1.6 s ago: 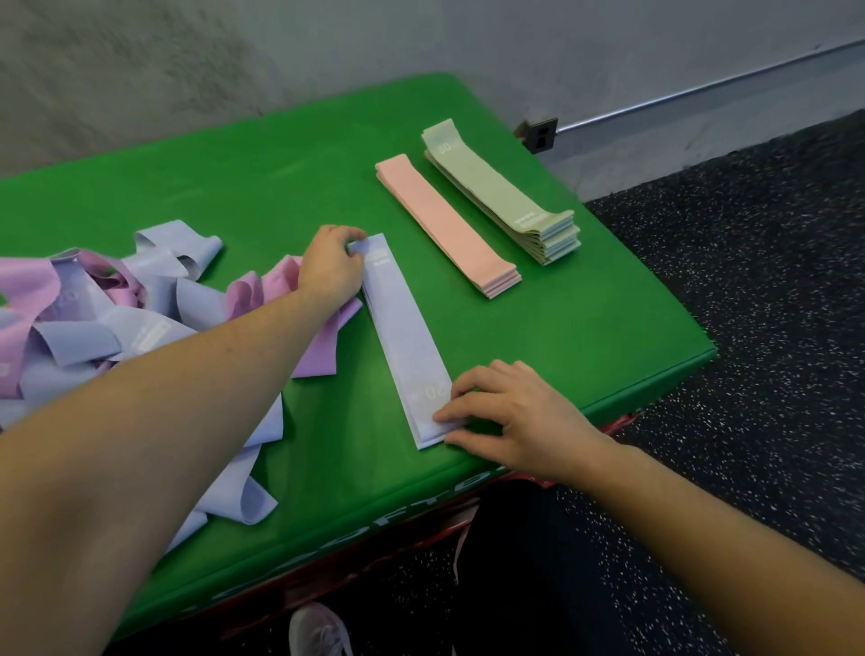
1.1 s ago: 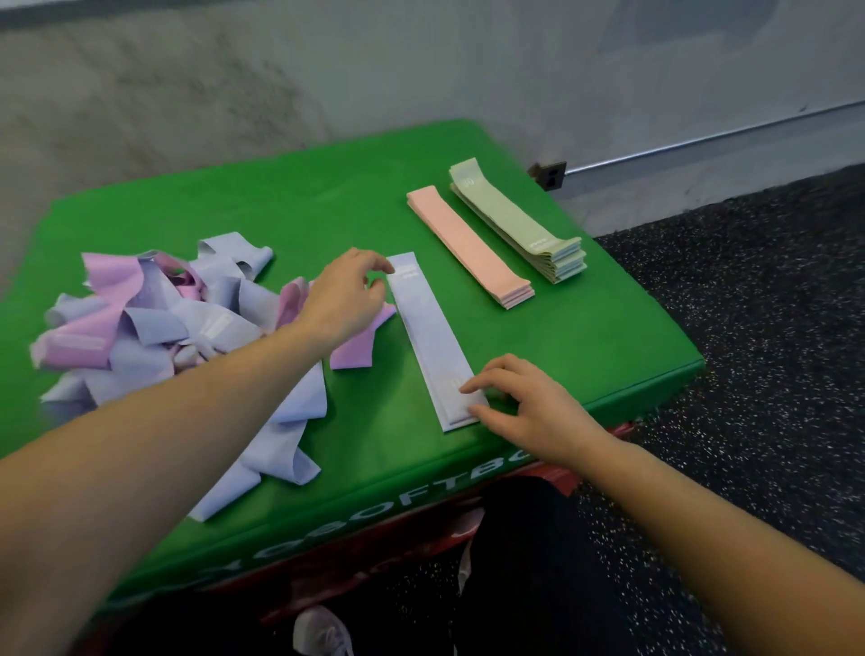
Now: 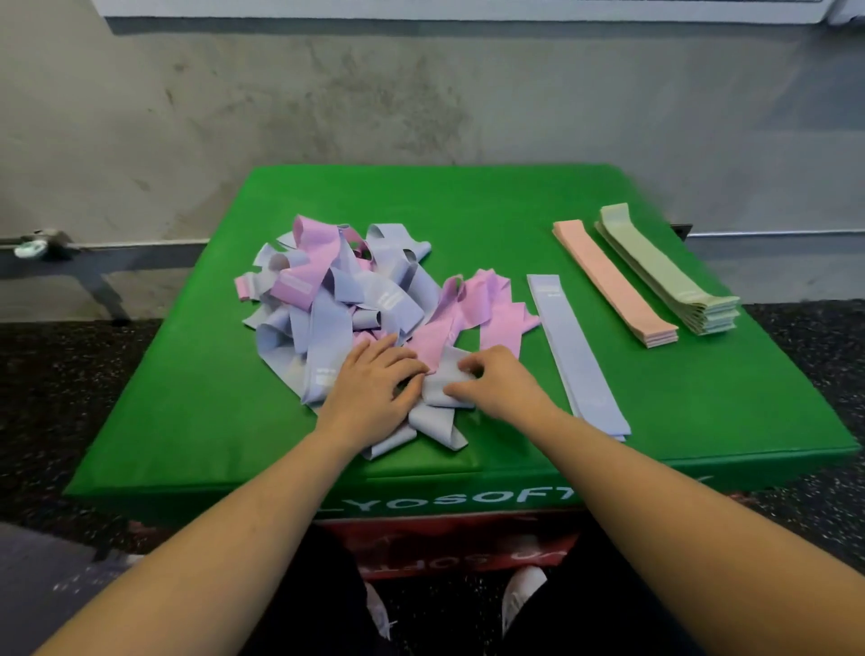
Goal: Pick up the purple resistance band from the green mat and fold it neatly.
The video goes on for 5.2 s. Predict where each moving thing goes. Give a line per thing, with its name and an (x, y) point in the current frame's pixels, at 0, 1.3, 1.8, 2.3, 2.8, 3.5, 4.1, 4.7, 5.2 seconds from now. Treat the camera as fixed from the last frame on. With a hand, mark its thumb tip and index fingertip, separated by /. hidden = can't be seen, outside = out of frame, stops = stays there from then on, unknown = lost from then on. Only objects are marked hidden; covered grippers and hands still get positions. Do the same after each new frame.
lavender resistance band: (439, 390) (552, 400) (613, 483) (594, 480) (611, 498) (596, 413) (618, 374) (616, 343) (605, 330)
left hand: (418, 378)/(422, 374) (532, 364)/(534, 330) (558, 375)/(563, 374) (556, 340)/(556, 351) (559, 386)/(564, 368) (555, 306)/(557, 298) (592, 273)/(596, 265) (586, 256)/(585, 245) (558, 261)/(556, 256)
right hand: (447, 387)/(456, 377) (573, 372)/(570, 367) (578, 407)/(582, 388) (566, 411)/(553, 415) (574, 412)/(572, 413) (603, 457)/(590, 465) (637, 459)/(629, 454) (667, 458)/(640, 433) (659, 416)/(652, 410)

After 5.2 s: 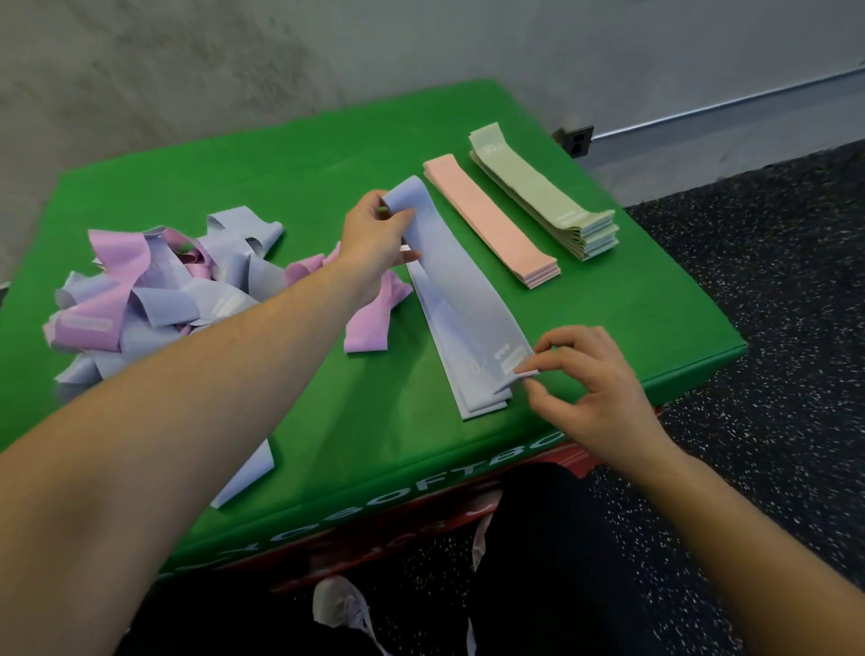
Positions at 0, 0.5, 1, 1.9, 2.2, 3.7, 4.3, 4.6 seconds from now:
lavender resistance band: (459, 291) (450, 304) (446, 318) (443, 324) (445, 323) (466, 306) stops
lavender resistance band: hidden hidden hidden hidden hidden (129, 515) (130, 491) (128, 498)
left hand: (408, 215)/(405, 209) (410, 226)/(407, 210) (412, 232)/(409, 215) (414, 238)/(408, 215) (418, 236)/(413, 211) (181, 451)/(199, 411) (176, 442)/(191, 407) (170, 446)/(187, 394)
right hand: (524, 379)/(521, 370) (504, 389)/(501, 382) (494, 393)/(490, 386) (494, 411)/(485, 392) (492, 412)/(484, 394) (172, 472)/(235, 404) (269, 437)/(254, 411) (276, 413)/(258, 386)

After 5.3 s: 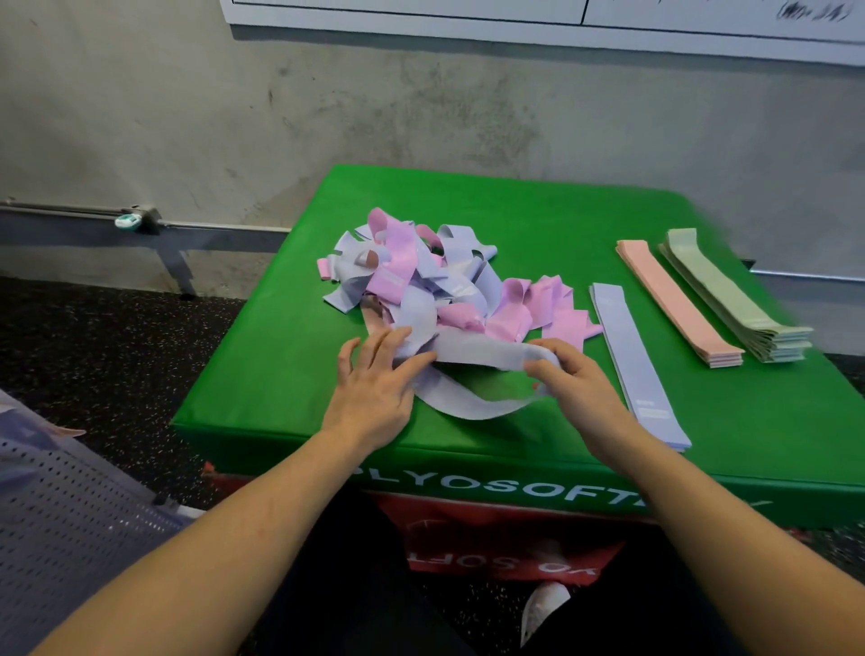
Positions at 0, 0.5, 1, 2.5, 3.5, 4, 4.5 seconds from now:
lavender resistance band: (476, 372) (504, 374) (510, 406) (636, 460) (711, 533) (691, 509) (683, 362)
left hand: (403, 384)/(426, 357) (471, 394)/(481, 343) (456, 393)/(458, 375) (538, 372)/(563, 351) (740, 414)/(763, 425) (756, 402)/(717, 385) (667, 269)/(668, 263)
right hand: (525, 364)/(516, 363) (536, 350)/(540, 335) (514, 384)/(535, 396) (691, 394)/(696, 365) (764, 426)/(753, 404) (758, 366)/(757, 383) (690, 414)/(691, 418)

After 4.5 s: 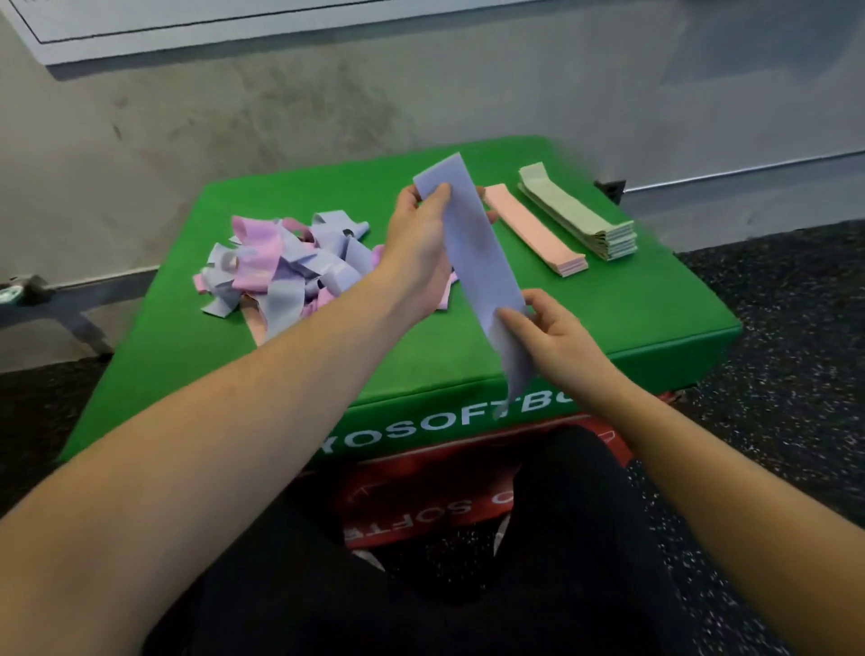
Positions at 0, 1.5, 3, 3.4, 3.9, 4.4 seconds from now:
lavender resistance band: (484, 271) (500, 286) (483, 281) stops
left hand: (448, 195)/(449, 190) (473, 228)/(472, 220) (377, 300)/(385, 299) (302, 325)/(305, 317) (325, 292)/(321, 256) (323, 287)/(327, 270)
right hand: (500, 313)/(501, 316) (527, 331)/(522, 329) (483, 308)/(475, 300) (382, 310)/(370, 304) (329, 291)/(328, 276) (371, 279)/(360, 272)

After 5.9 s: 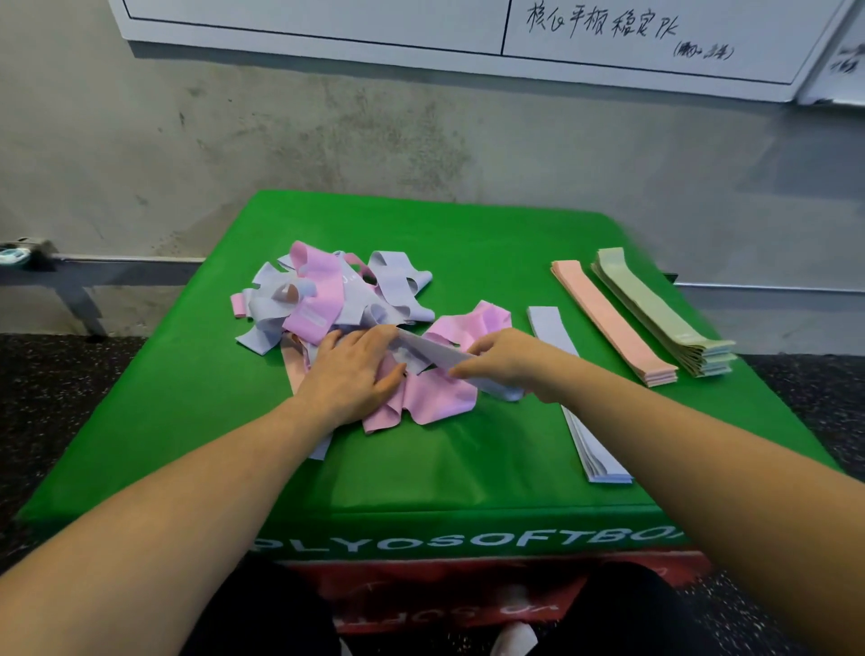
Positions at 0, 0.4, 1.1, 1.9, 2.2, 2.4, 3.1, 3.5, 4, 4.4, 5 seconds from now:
lavender resistance band: (443, 356) (467, 341) (514, 357) (568, 464) (551, 476) (604, 501) (637, 524) (631, 502) (646, 519) (646, 468) (621, 383)
left hand: (400, 363)/(397, 333) (396, 362)/(399, 329) (477, 354)/(492, 370) (548, 362)/(537, 346) (596, 391)/(606, 321) (598, 394)/(591, 307) (608, 382)/(607, 383) (620, 393)/(662, 381) (652, 374)/(674, 387) (621, 324)/(647, 343) (575, 272)/(592, 265)
right hand: (454, 372)/(461, 376) (469, 319)/(472, 330) (570, 329)/(530, 338) (627, 377)/(553, 397) (618, 390)/(609, 362) (599, 391)/(620, 394) (642, 382)/(664, 376) (678, 376)/(703, 379) (682, 387)/(729, 398) (649, 408)/(681, 398) (640, 440)/(641, 411)

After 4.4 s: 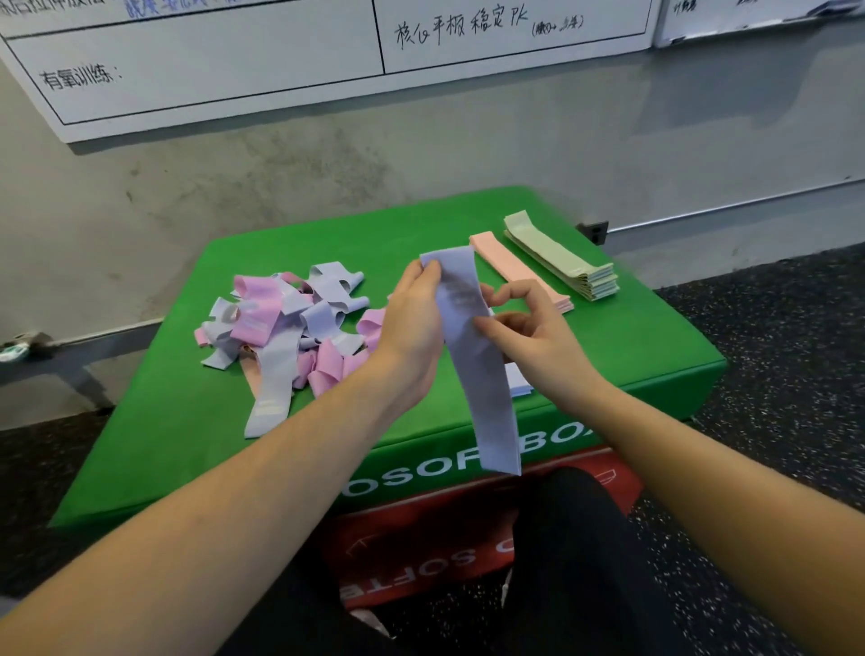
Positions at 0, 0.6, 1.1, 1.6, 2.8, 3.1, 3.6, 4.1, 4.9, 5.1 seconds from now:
lavender resistance band: (480, 363) (488, 312) (496, 297) (491, 327) (492, 334) (492, 333) (468, 332) stops
left hand: (438, 265)/(459, 273) (435, 238)/(446, 229) (464, 240)/(464, 231) (455, 276)/(456, 272) (480, 287)/(469, 274) (475, 288)/(464, 275) (427, 300)/(434, 298) (312, 358)/(317, 350) (317, 327)/(318, 331) (319, 331)/(317, 334)
right hand: (476, 320)/(492, 306) (512, 354)/(510, 332) (528, 354)/(522, 340) (520, 370)/(514, 365) (507, 383)/(502, 373) (510, 384)/(503, 372) (502, 364)/(498, 352) (418, 347)/(411, 344) (329, 302)/(335, 286) (348, 309)/(344, 292)

